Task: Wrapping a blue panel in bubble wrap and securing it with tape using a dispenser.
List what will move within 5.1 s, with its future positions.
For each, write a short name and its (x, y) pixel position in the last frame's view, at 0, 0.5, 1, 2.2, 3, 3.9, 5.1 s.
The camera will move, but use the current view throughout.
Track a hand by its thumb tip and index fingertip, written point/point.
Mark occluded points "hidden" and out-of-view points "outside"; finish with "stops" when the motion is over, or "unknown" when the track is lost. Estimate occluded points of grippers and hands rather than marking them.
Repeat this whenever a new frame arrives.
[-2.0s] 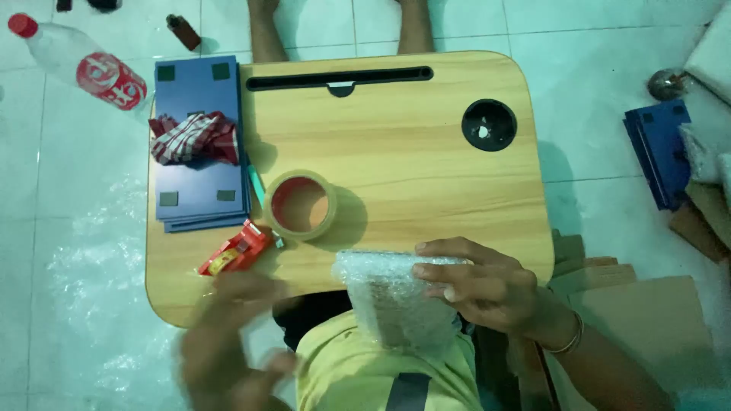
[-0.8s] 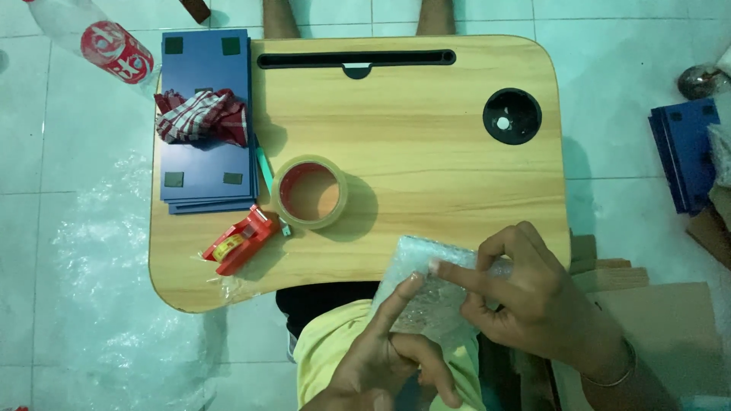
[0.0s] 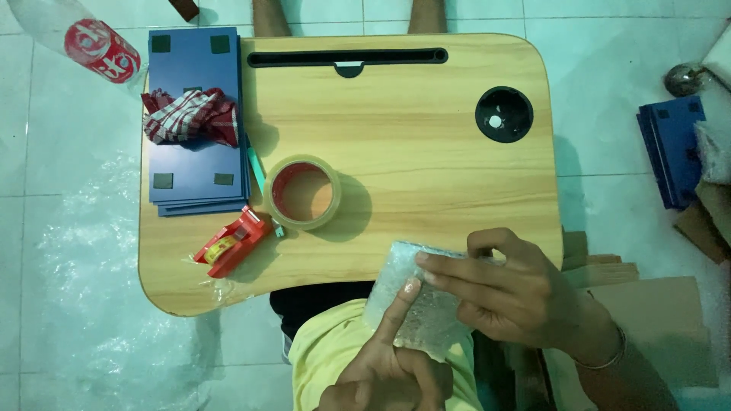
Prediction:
bubble-wrapped panel: (420, 297) (419, 290) (428, 286) (431, 283) (430, 284) (430, 286) (416, 281)
red tape dispenser: (232, 242) (232, 242) (232, 242) (232, 242) (232, 242) (232, 242) (246, 226)
piece of clear tape: (411, 283) (411, 276) (413, 264) hidden hidden hidden hidden
left hand: (360, 384)/(412, 280) (381, 351)/(419, 276) (404, 269)/(412, 262) (405, 255)/(411, 257) (409, 273)/(419, 252) (415, 288)/(410, 267) (292, 268)/(263, 232)
right hand: (456, 290)/(434, 282) (468, 284)/(426, 258) (464, 280)/(429, 252) (466, 276)/(432, 234) (469, 280)/(433, 235) (468, 276)/(433, 238) (459, 265)/(461, 230)

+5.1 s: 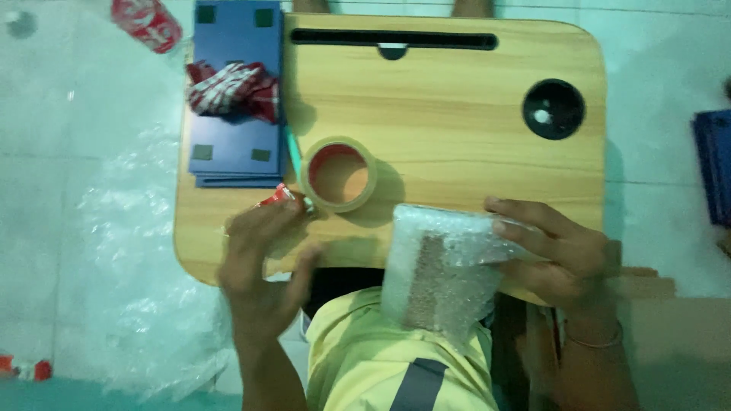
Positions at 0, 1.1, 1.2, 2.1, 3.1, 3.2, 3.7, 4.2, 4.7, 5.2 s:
bubble-wrapped panel: (443, 272) (435, 243) stops
red tape dispenser: (278, 202) (355, 277) (355, 276) (332, 302) (341, 301) (344, 302) (364, 301) (373, 307) (374, 303) (261, 241)
piece of clear tape: hidden hidden hidden hidden (415, 309) (420, 308) (436, 310) (444, 316) (444, 311) (512, 300)
left hand: (318, 249)/(293, 210) (351, 296)/(337, 275) (351, 294)/(340, 275) (326, 320)/(305, 290) (331, 328)/(320, 311) (340, 325)/(321, 314) (357, 322)/(334, 313) (358, 331)/(342, 321) (364, 328)/(346, 316) (268, 264)/(234, 241)
right hand: (486, 261)/(493, 224) (381, 313)/(394, 280) (387, 304)/(401, 281) (414, 347)/(450, 333) (414, 329)/(453, 323) (415, 323)/(455, 320) (437, 315)/(475, 308) (446, 320)/(485, 309) (444, 310)/(473, 303) (523, 362)/(511, 319)

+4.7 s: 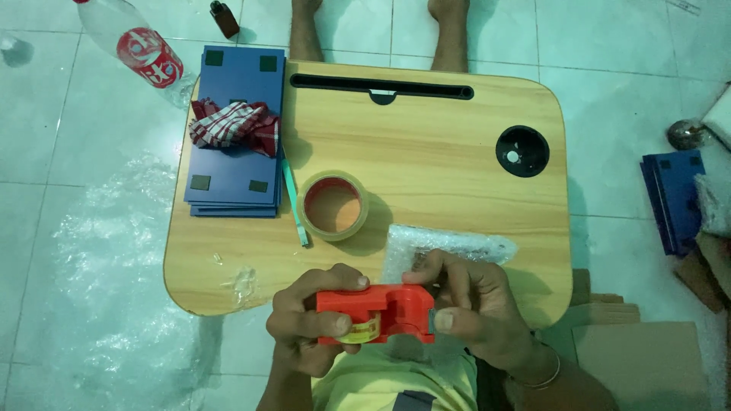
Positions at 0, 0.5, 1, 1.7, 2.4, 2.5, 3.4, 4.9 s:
bubble-wrapped panel: (434, 258) (434, 258) (445, 290) (462, 295) (487, 300) (496, 304) (499, 320) (474, 316)
red tape dispenser: (375, 314) (264, 258) (249, 247) stops
piece of clear tape: (439, 321) (500, 304) (534, 211) (521, 252) hidden hidden hidden hidden
left hand: (365, 339)/(350, 326) (270, 281)/(241, 257) (264, 268)/(215, 225) (479, 289)/(468, 233) (468, 308)/(487, 269) (463, 314)/(490, 276) (475, 333)/(497, 303) (492, 344)/(507, 305)
right hand: (439, 320)/(464, 313) (512, 357)/(500, 321) (480, 290)/(524, 227) (522, 252)/(499, 255) (527, 353)/(530, 333) (532, 355)/(536, 332) (518, 369)/(509, 355) (493, 355)/(485, 361)

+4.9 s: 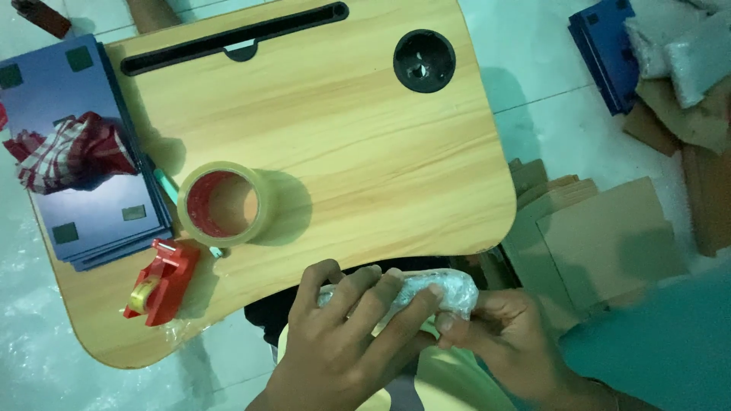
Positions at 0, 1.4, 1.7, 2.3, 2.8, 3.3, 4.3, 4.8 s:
bubble-wrapped panel: (413, 297) (401, 273) (401, 262) (389, 259) (396, 257) (428, 236) (418, 201) (469, 216)
left hand: (432, 330)/(433, 286) (411, 293)/(414, 259) (406, 286)/(415, 249) (405, 289)/(408, 247) (399, 289)/(382, 261) (378, 342)/(312, 274) (342, 295)/(292, 237) (334, 305)/(339, 261)
right hand: (447, 327)/(442, 333) (440, 301)/(433, 299) (436, 280)/(430, 280) (426, 275)/(417, 243) (418, 264)/(423, 268) (512, 187)/(510, 185) (541, 206)/(522, 160) (577, 245)/(582, 184)

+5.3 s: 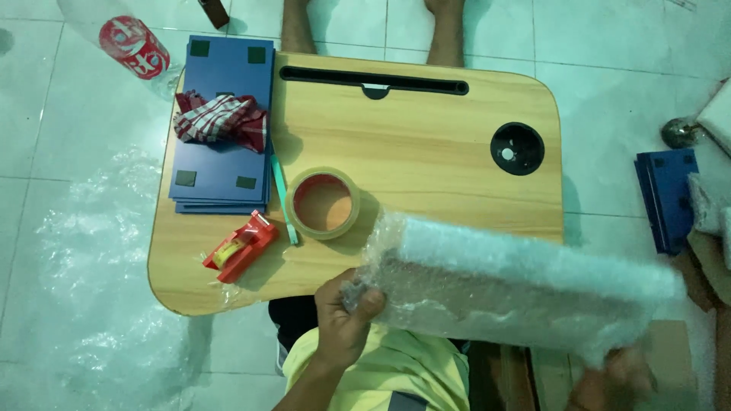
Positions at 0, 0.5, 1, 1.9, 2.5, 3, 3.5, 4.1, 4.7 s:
bubble-wrapped panel: (514, 285) (434, 310) (410, 309) (411, 308) (412, 303) (409, 300) (412, 298) (418, 299) (415, 304)
left hand: (377, 294)/(384, 283) (392, 298)/(392, 289) (368, 298)/(379, 243) (382, 297)/(399, 272) (375, 310)/(396, 305) (388, 303)/(405, 295) (375, 317)/(416, 299) (377, 321)/(424, 302) (426, 321)/(438, 298)
right hand: (603, 364)/(588, 293) (500, 341)/(455, 255) (449, 299)/(440, 271) (437, 298)/(419, 276) (435, 312)/(425, 293) (420, 303)/(434, 287) (446, 296)/(449, 290) (460, 293)/(466, 291) (452, 315)/(456, 306)

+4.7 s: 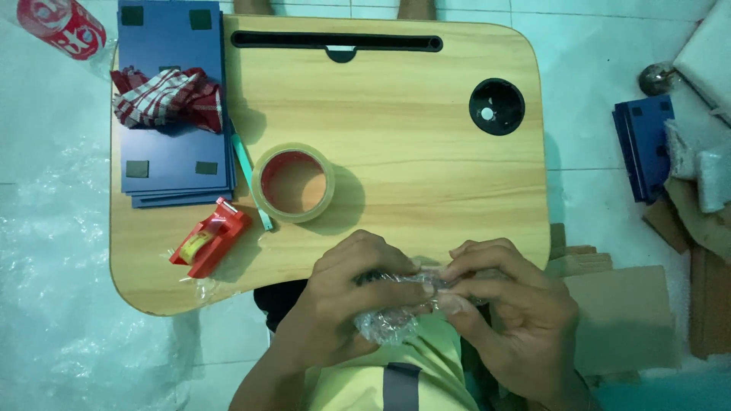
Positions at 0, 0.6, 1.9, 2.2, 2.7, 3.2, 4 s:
bubble-wrapped panel: (402, 303) (412, 305) (419, 282) (411, 284) (411, 284) (385, 291) (391, 288)
red tape dispenser: (209, 237) (209, 237) (209, 237) (209, 237) (209, 237) (209, 237) (173, 244)
left hand: (415, 319)/(426, 296) (413, 330)/(432, 307) (392, 309)/(412, 278) (390, 304)/(410, 280) (395, 299)/(404, 282) (377, 305)/(372, 226) (206, 272)/(141, 247)
right hand: (441, 311)/(445, 301) (464, 283)/(459, 288) (502, 268)/(504, 253) (517, 278)/(517, 256) (525, 227)/(550, 211) (408, 302)/(397, 264) (408, 281)/(408, 243)

